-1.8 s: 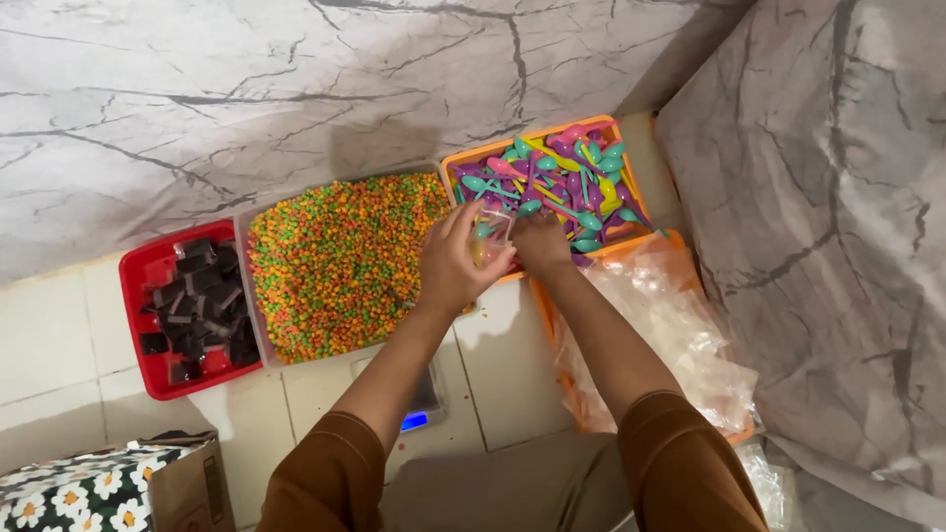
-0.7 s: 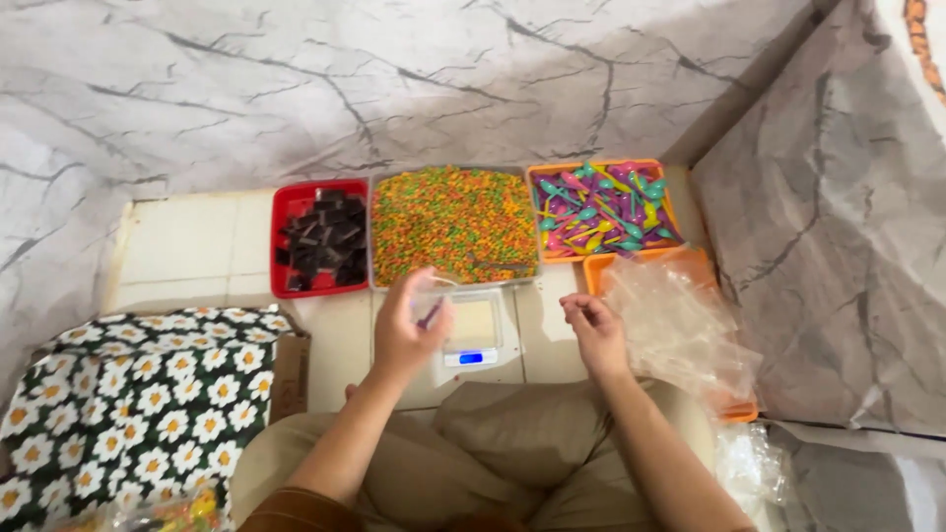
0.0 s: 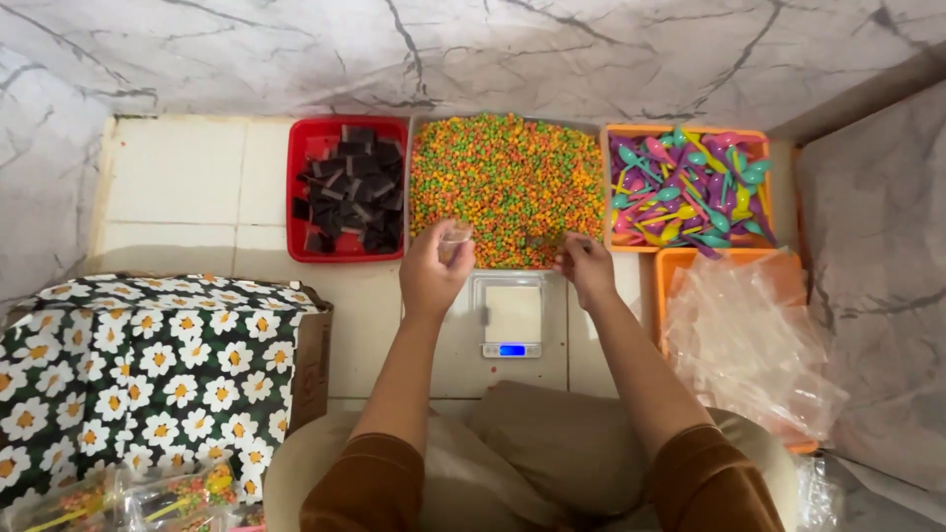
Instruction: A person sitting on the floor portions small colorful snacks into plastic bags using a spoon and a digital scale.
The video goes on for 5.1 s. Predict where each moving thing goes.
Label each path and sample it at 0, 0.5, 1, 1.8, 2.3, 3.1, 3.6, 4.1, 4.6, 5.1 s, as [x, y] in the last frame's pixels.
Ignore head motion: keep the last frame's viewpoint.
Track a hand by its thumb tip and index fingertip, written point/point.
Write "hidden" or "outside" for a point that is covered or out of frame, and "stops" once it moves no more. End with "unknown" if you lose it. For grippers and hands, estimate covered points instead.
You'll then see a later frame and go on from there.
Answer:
metal spoon: [550, 244] [544, 226] [546, 213] [543, 219] [556, 209] [586, 201] [542, 238] [564, 209] [539, 198] [569, 225]
clear plastic bag: [455, 244] [469, 244] [496, 242] [474, 233] [488, 235] [483, 224] [473, 220] [492, 230] [497, 234] [458, 220]
left hand: [474, 244]/[455, 223] [485, 252]/[465, 225] [510, 257]/[483, 212] [502, 253]/[476, 212] [505, 248]/[476, 207] [508, 235]/[470, 195] [496, 224]/[459, 191] [507, 242]/[479, 201] [511, 244]/[481, 200] [487, 224]/[442, 192]
right hand: [570, 241]/[565, 237] [581, 221]/[566, 219] [584, 191]/[567, 199] [557, 199]/[544, 206] [602, 199]/[584, 201] [624, 194]/[610, 198] [575, 237]/[560, 234] [616, 199]/[598, 201] [572, 181]/[560, 186] [594, 233]/[585, 228]

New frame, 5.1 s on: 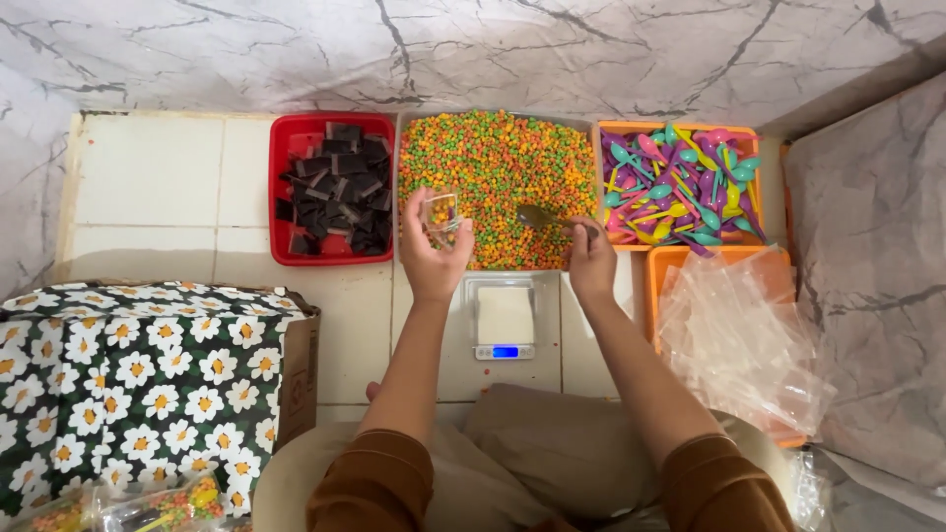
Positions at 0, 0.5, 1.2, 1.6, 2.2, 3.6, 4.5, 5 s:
metal spoon: [554, 220] [544, 226] [568, 196] [535, 218] stops
clear plastic bag: [440, 219] [459, 224] [473, 223] [469, 266] [534, 520] [489, 303] [493, 324] [493, 324]
purple plastic spoon: hidden hidden hidden [483, 310] hidden [502, 321] [505, 330] [505, 330]
left hand: [472, 222]/[423, 190] [484, 227]/[445, 192] [497, 232]/[462, 189] [454, 248]/[462, 195] outside/[530, 450] [461, 296]/[445, 291] [404, 346]/[401, 348] [447, 298]/[433, 285]
right hand: [580, 228]/[571, 222] [593, 230]/[577, 228] [613, 202]/[596, 198] [605, 253]/[627, 254] [583, 470]/[586, 462] [620, 341]/[616, 327] [623, 348]/[624, 348] [633, 331]/[624, 340]

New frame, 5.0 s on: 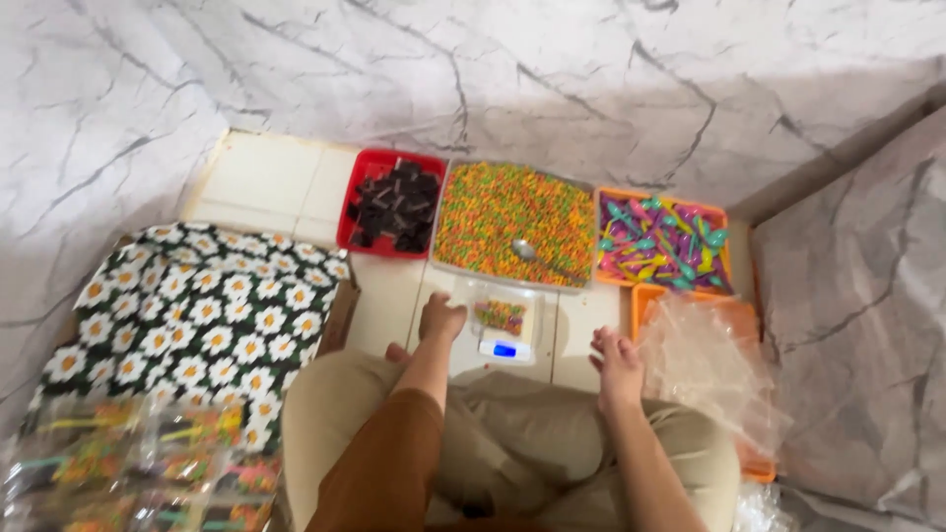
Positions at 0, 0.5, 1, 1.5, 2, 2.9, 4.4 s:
clear plastic bag: [500, 315] [500, 304] [460, 242] [422, 212] [445, 216] [526, 390] outside
dark chocolate piece: hidden hidden hidden hidden [387, 173] [524, 377] hidden
left hand: [461, 305]/[450, 296] [484, 290]/[482, 295] [454, 218]/[448, 220] [396, 230]/[374, 225] [398, 171]/[397, 165] [519, 358]/[523, 315] [604, 518]/[604, 520]
right hand: [606, 328]/[599, 336] [542, 326]/[548, 313] [449, 260]/[478, 219] [414, 225]/[428, 191] [434, 230]/[453, 197] [509, 391]/[532, 352] [596, 493]/[607, 488]

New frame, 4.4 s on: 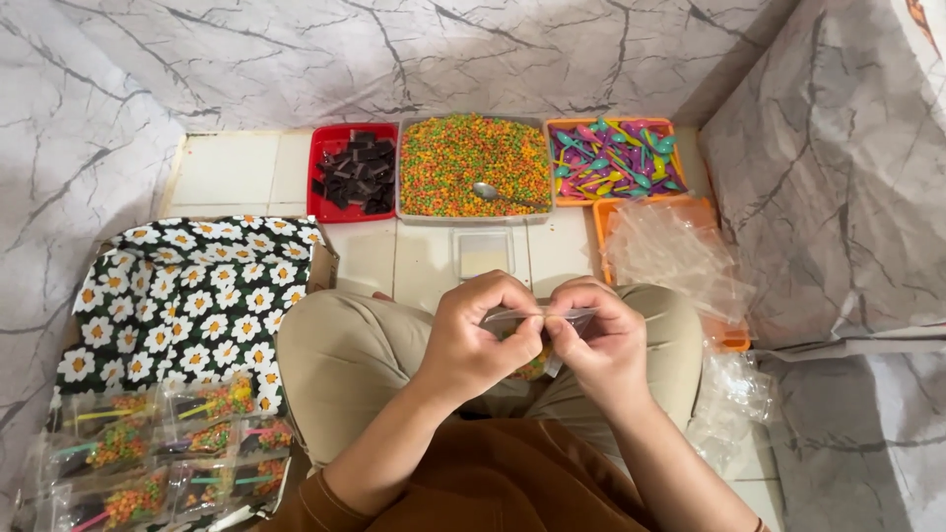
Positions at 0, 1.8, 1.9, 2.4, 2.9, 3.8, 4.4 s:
clear plastic bag: [538, 337] [12, 489] [23, 460] hidden hidden hidden hidden
clear plastic bag: hidden hidden hidden hidden [664, 264] [659, 226] [510, 260]
left hand: [540, 323]/[537, 321] [67, 409]/[39, 410] [117, 362]/[98, 354] [444, 287]/[442, 276] [412, 277]/[407, 271] [476, 261]/[477, 244] [537, 306]/[522, 202]

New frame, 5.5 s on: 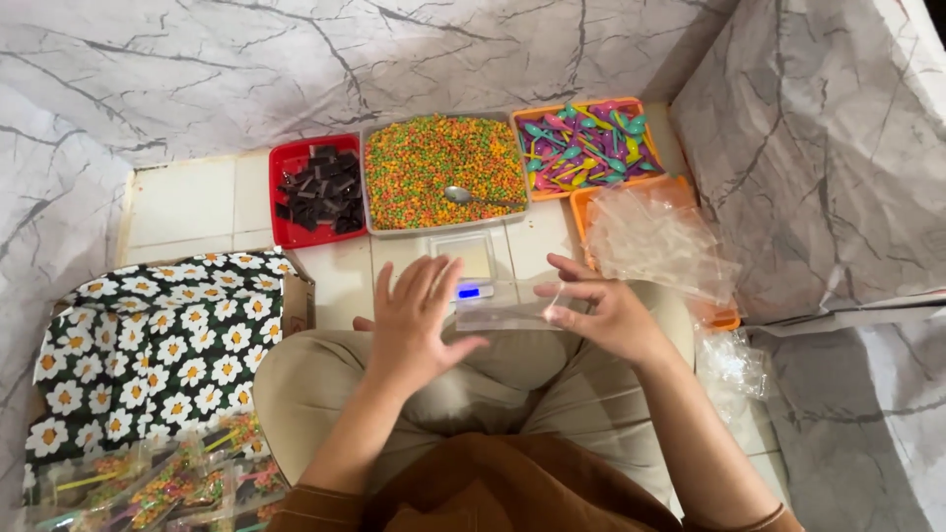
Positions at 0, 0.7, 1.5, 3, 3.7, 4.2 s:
metal spoon: [476, 199] [476, 199] [476, 199] [479, 203] [467, 186] [432, 164]
clear plastic bag: [506, 313] [517, 217] [550, 132] [386, 200] stops
left hand: [482, 337]/[468, 265] [525, 230]/[514, 209] [566, 152]/[540, 118] [407, 203]/[382, 188] [408, 184]/[384, 182] [408, 187]/[382, 185]
right hand: [544, 318]/[537, 292] [595, 237]/[589, 230] [567, 159]/[563, 162] [509, 211]/[510, 206] [475, 165]/[471, 168] [430, 165]/[422, 160]

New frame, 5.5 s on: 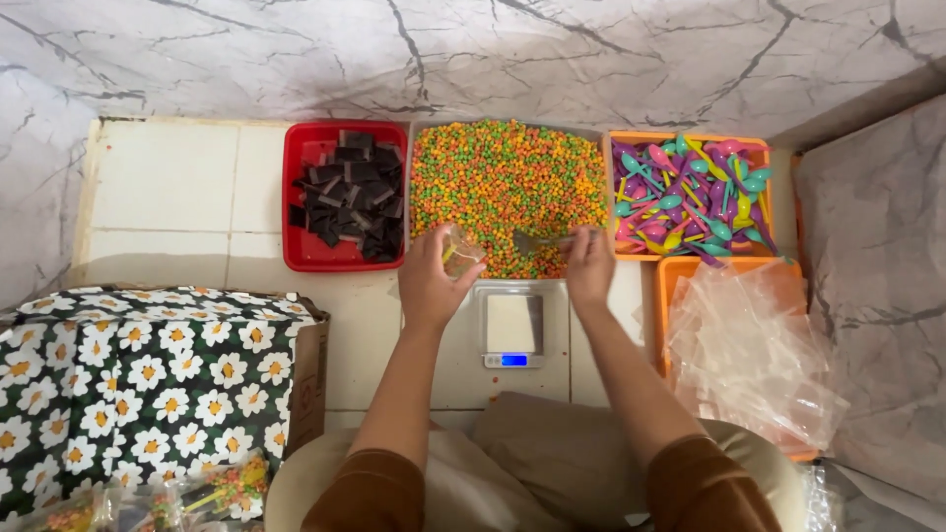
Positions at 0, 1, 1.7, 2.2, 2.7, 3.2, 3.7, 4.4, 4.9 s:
metal spoon: [548, 242] [526, 225] [534, 246] [550, 220] [541, 209] [550, 252] [553, 238] [532, 217] [557, 257]
clear plastic bag: [461, 254] [486, 247] [462, 239] [471, 244] [479, 242] [472, 239] [477, 239] [488, 240] [476, 251]
yellow plastic spoon: [448, 254] hidden [462, 251] [468, 255] [476, 244] [474, 244] [477, 244] hidden hidden
left hand: [488, 267]/[450, 227] [513, 269]/[467, 218] [493, 245]/[445, 215] [500, 254]/[455, 215] [508, 257]/[460, 214] [507, 251]/[452, 212] [510, 253]/[458, 212] [524, 257]/[471, 209] [487, 249]/[462, 197]
right hand: [583, 230]/[570, 235] [557, 206]/[544, 216] [573, 240]/[558, 241] [605, 209]/[585, 213] [582, 195]/[568, 197] [581, 246]/[566, 246] [607, 234]/[590, 235] [565, 194]/[555, 200] [613, 269]/[620, 267]

